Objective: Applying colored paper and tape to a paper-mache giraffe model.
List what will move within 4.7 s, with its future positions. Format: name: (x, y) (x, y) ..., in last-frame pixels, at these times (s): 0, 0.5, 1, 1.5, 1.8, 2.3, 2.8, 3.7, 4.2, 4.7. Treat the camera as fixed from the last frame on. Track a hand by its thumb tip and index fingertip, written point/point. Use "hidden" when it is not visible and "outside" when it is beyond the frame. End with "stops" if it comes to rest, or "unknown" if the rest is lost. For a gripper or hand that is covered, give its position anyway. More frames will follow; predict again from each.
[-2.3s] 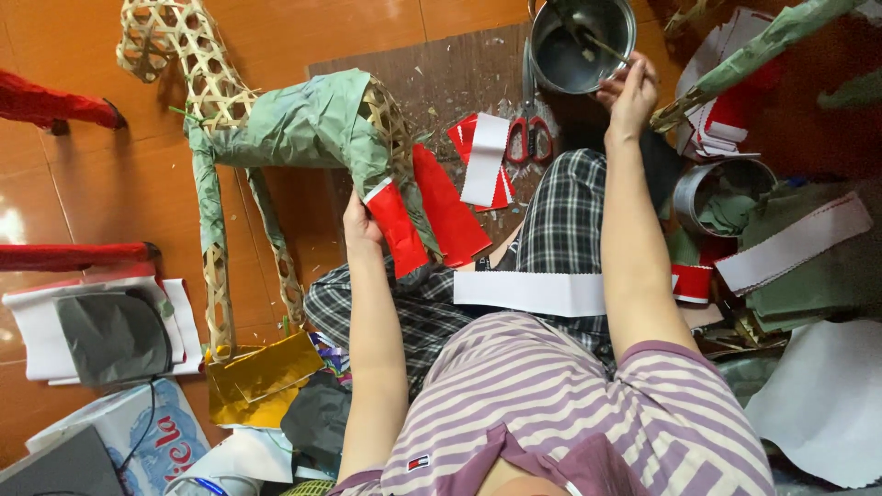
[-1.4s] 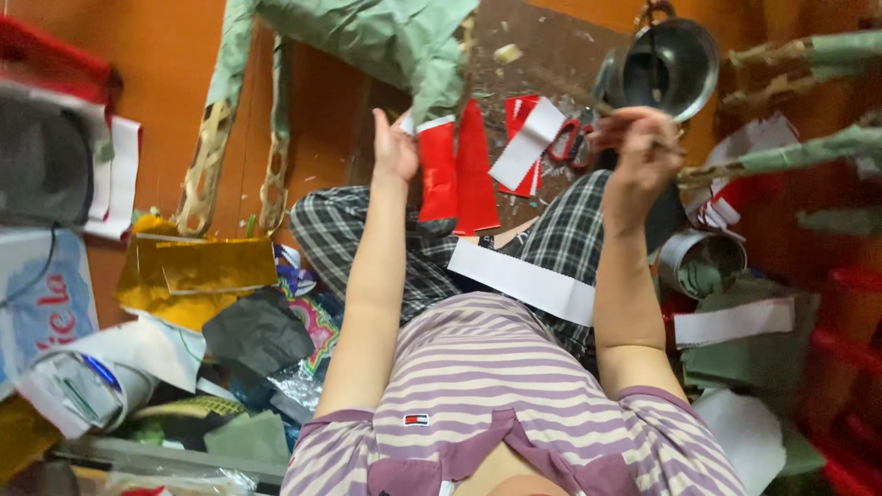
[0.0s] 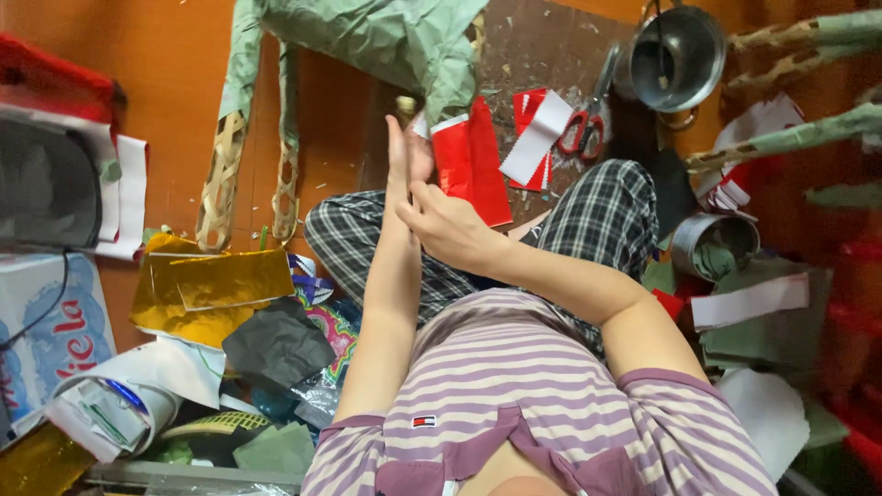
paper-mache giraffe model on a bamboo frame: (365, 33) (352, 28) (349, 37) (358, 45) (355, 36) (370, 24) (353, 7) outside outside outside
long thin glue brush: (661, 48) (691, 65) (671, 51) stops
left hand: (390, 112)/(432, 104) (426, 101)/(433, 104) (430, 97)/(437, 99) (385, 97)/(398, 97) (438, 89)/(434, 104) (437, 96)/(409, 100) (199, 230)/(180, 234) (399, 158)/(403, 156) (391, 185)/(393, 178) (383, 193)/(386, 191)
right hand: (423, 213)/(407, 204) (721, 107)/(710, 92) (446, 180)/(461, 148) (441, 187)/(456, 148) (433, 187)/(449, 151) (436, 180)/(458, 148) (446, 185)/(450, 160) (641, 91)/(642, 81) (730, 218)/(705, 222) (654, 188)/(652, 189)

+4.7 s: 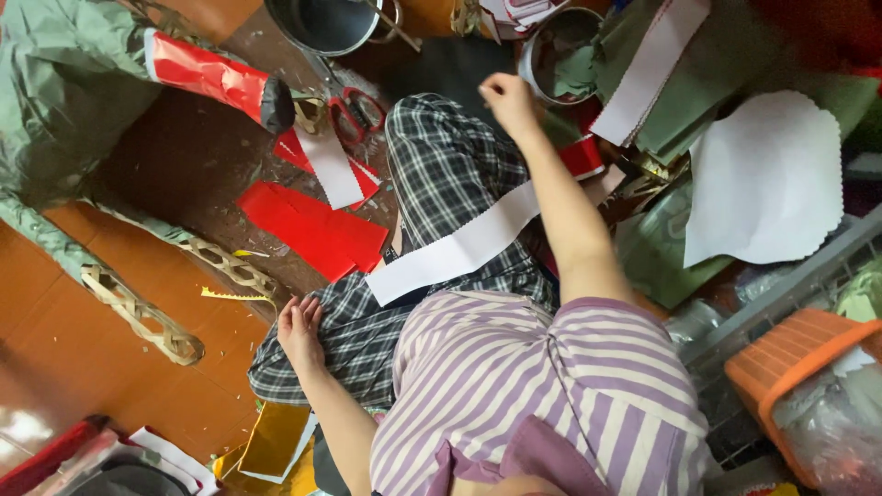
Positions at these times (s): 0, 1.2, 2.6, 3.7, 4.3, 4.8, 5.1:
black paper sheet: hidden (304, 205) (280, 206) (309, 178) (307, 188) (305, 203) (279, 227)
left hand: (292, 306)/(297, 298) (335, 245)/(324, 234) (309, 248)/(298, 252) (300, 194)/(298, 205) (275, 202)/(252, 206) (296, 227)/(292, 224) (299, 241)/(297, 242)
right hand: (483, 89)/(483, 91) (307, 253)/(278, 243) (345, 263)/(320, 246) (367, 253)/(356, 245) (366, 245)/(357, 236) (348, 245)/(333, 241) (313, 260)/(296, 245)

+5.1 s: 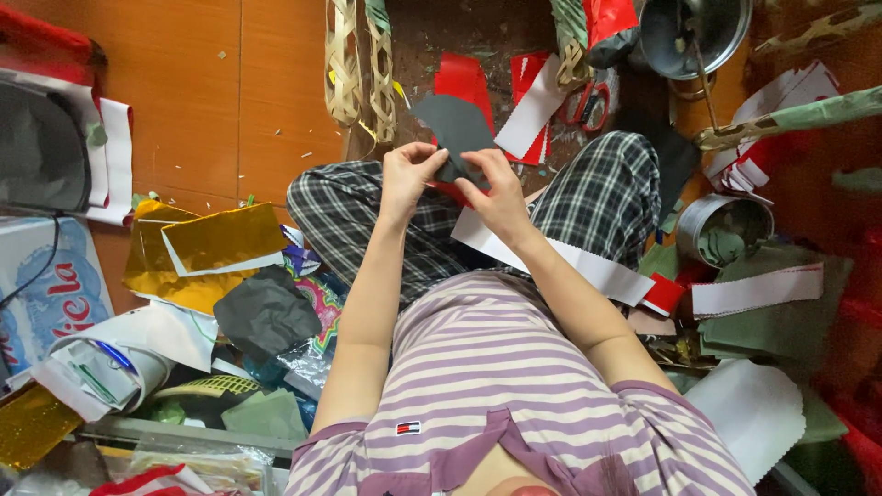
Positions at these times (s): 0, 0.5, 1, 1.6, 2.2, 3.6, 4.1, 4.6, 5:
paper-mache giraffe model on a bamboo frame: (361, 55) (361, 55) (361, 55) (361, 55) outside (399, 73) stops
black paper sheet: (455, 131) (460, 141) (451, 152) (421, 141) (508, 152) (430, 170) (426, 160) (412, 141) (414, 146)
black paper sheet: hidden (540, 144) (704, 166) (690, 169) stops
left hand: (448, 155)/(441, 152) (439, 158)/(429, 159) (423, 162)/(418, 138) (406, 166)/(397, 135) (340, 77)/(341, 66) (385, 172)/(381, 159) (394, 163)/(416, 156) (425, 161)/(412, 150) (412, 137)/(415, 134)
right hand: (458, 182)/(460, 158) (576, 158)/(588, 147) (665, 178)/(685, 166) (467, 151)/(440, 157) (522, 156)/(524, 137) (465, 169)/(463, 117) (480, 192)/(462, 140) (426, 126)/(432, 123) (427, 127)/(427, 111)

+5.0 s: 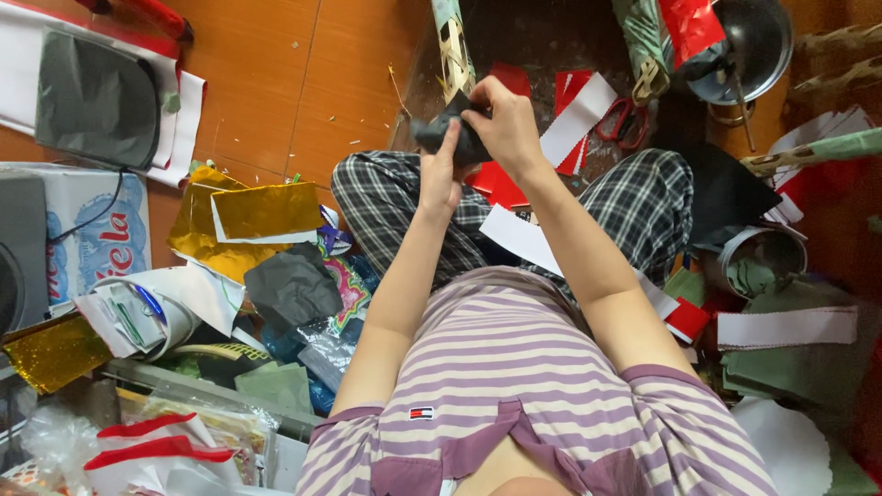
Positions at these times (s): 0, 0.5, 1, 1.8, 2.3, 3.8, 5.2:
paper-mache giraffe model on a bamboo frame: (452, 48) (453, 51) (451, 49) (451, 44) (450, 46) (455, 53) outside
black paper sheet: (452, 135) (469, 140) (483, 139) (470, 139) (470, 144) (455, 151) (434, 163)
long red paper strip with white back: hidden hidden hidden hidden hidden (570, 271) (680, 131)
left hand: (451, 126)/(453, 125) (460, 106)/(450, 91) (475, 110)/(464, 93) (471, 104)/(472, 96) (472, 112)/(469, 94) (459, 105)/(453, 116) (437, 118)/(433, 124)
right hand: (468, 117)/(470, 101) (463, 111)/(463, 88) (534, 103)/(528, 97) (480, 121)/(479, 107) (476, 116)/(475, 70) (521, 253)/(520, 221) (680, 40)/(678, 40)

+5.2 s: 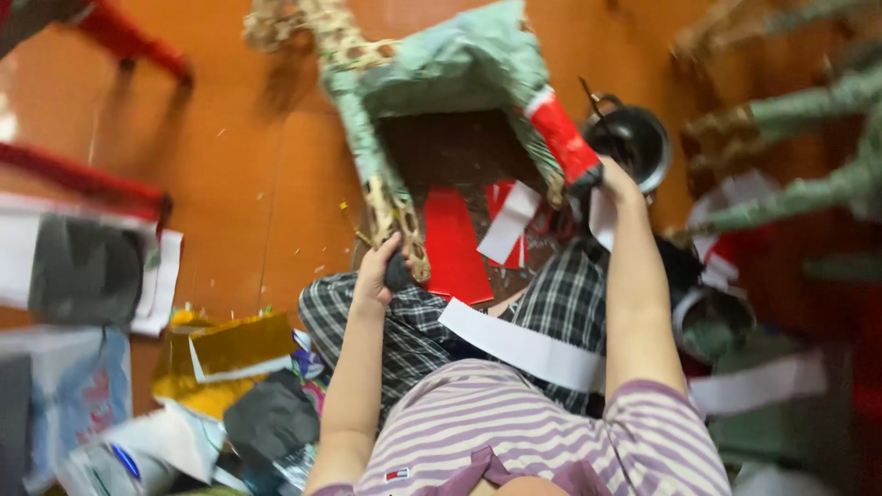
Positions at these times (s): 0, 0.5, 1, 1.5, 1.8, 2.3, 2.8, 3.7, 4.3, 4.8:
paper-mache giraffe model on a bamboo frame: (441, 69) (402, 90) (423, 93) (393, 175) (393, 175) (393, 175) (393, 175) (400, 175) (399, 172) (376, 179)
black paper sheet: (397, 270) (384, 259) (406, 260) (417, 261) (426, 261) (426, 261) (426, 261) (428, 267) stops
long red paper strip with white back: (602, 218) (540, 231) (497, 275) (462, 246) (445, 233) (446, 221) (454, 221) (486, 223) (423, 237) (406, 218)
left hand: (395, 234)/(393, 239) (376, 221)/(386, 229) (374, 211)/(392, 216) (365, 220)/(394, 231) (401, 229)/(399, 229) (394, 234)/(401, 236) (409, 240)/(398, 229) (429, 232)/(430, 231) (403, 251)/(357, 238) (458, 163)/(462, 127)
right hand: (579, 154)/(579, 153) (548, 223)/(535, 205) (383, 261)/(363, 257) (405, 261)/(393, 252) (454, 248)/(445, 248) (454, 228)/(460, 224) (459, 231)/(469, 224) (422, 230)/(438, 207) (404, 240)/(416, 235) (402, 250)/(416, 224)

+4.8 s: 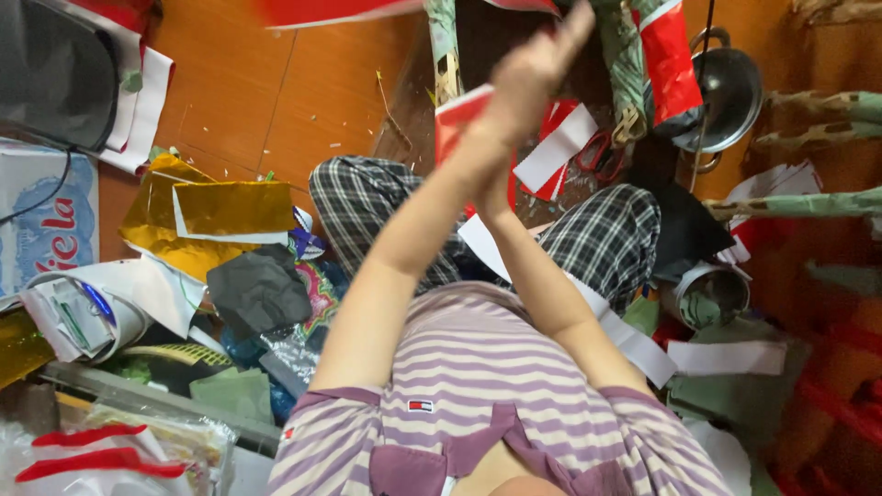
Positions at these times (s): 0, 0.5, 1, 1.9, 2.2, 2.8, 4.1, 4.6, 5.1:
paper-mache giraffe model on a bamboo frame: (444, 48) (445, 44) (449, 45) (573, 1) (455, 35) (451, 34) outside outside outside
long red paper strip with white back: (462, 110) (508, 115) (510, 107) (462, 141) (459, 110) (469, 106) (497, 63) (478, 70) (459, 101)
left hand: (542, 59)/(570, 10) (478, 126)/(449, 114) (470, 134)/(445, 114) outside (528, 93)/(541, 45) (478, 113)/(459, 109) (504, 35)/(490, 5) (472, 82)/(440, 53) (489, 103)/(442, 40)
right hand: (445, 148)/(470, 122) (475, 121)/(482, 140) (453, 122)/(457, 115) (445, 126)/(474, 83) (479, 107)/(483, 121) (486, 110)/(485, 125) (487, 69)/(479, 94) (479, 79)/(475, 96) (458, 39)/(454, 56)

